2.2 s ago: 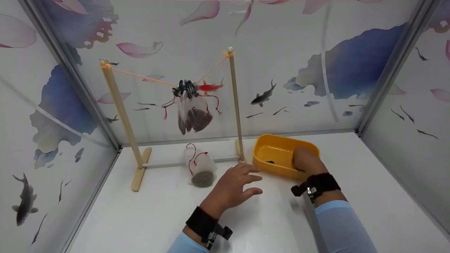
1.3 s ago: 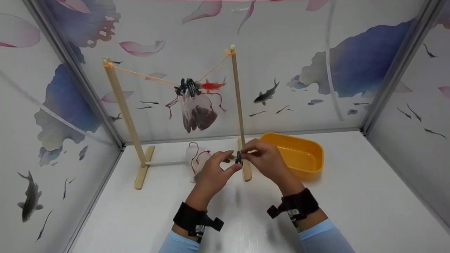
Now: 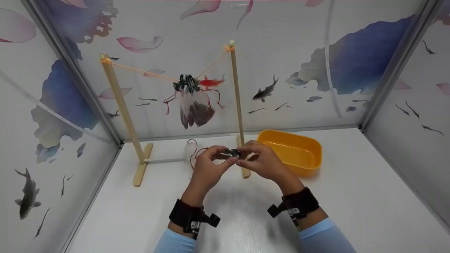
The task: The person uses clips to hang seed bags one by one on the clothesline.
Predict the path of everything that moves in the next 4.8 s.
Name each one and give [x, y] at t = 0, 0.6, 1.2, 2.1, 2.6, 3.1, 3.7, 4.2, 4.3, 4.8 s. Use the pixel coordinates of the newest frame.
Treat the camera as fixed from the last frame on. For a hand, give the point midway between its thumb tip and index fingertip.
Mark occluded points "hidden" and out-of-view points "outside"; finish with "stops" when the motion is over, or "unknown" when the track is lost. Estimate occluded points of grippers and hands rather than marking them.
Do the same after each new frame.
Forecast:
dark green clip: [234, 153] [208, 146] [202, 147] [208, 106] [211, 60] [224, 60] [223, 64] [200, 82] stops
mesh bag of gray-green seeds: [202, 166] [202, 166] [203, 168] [229, 115] [233, 86] [231, 81] [233, 90] [212, 107] stops
left hand: [238, 155] [208, 146] [201, 145] [207, 108] [209, 56] [223, 56] [224, 63] [223, 119] [226, 131] [238, 155]
right hand: [238, 158] [229, 160] [215, 158] [235, 106] [240, 73] [238, 65] [241, 77] [261, 108] [268, 119] [269, 158]

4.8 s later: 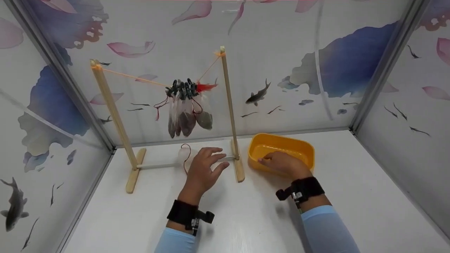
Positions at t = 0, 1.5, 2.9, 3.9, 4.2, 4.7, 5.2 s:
dark green clip: hidden [258, 146] [236, 156] [191, 142] [192, 142] [192, 143] [201, 142]
mesh bag of white seeds: [185, 157] [185, 157] [185, 157] [185, 157] [185, 157] [187, 174] [216, 160]
left hand: [231, 159] [252, 173] [236, 160] [194, 150] [194, 150] [195, 151] [201, 150]
right hand: [263, 161] [263, 149] [241, 153] [204, 159] [200, 166] [205, 165] [221, 148]

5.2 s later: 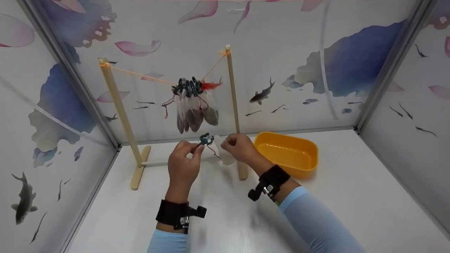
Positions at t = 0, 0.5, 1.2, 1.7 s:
dark green clip: [206, 140] [202, 96] [211, 66] [218, 68]
mesh bag of white seeds: [225, 151] [238, 111] [226, 89] [228, 90]
left hand: [206, 147] [202, 102] [208, 66] [215, 68]
right hand: [225, 146] [240, 104] [229, 73] [230, 74]

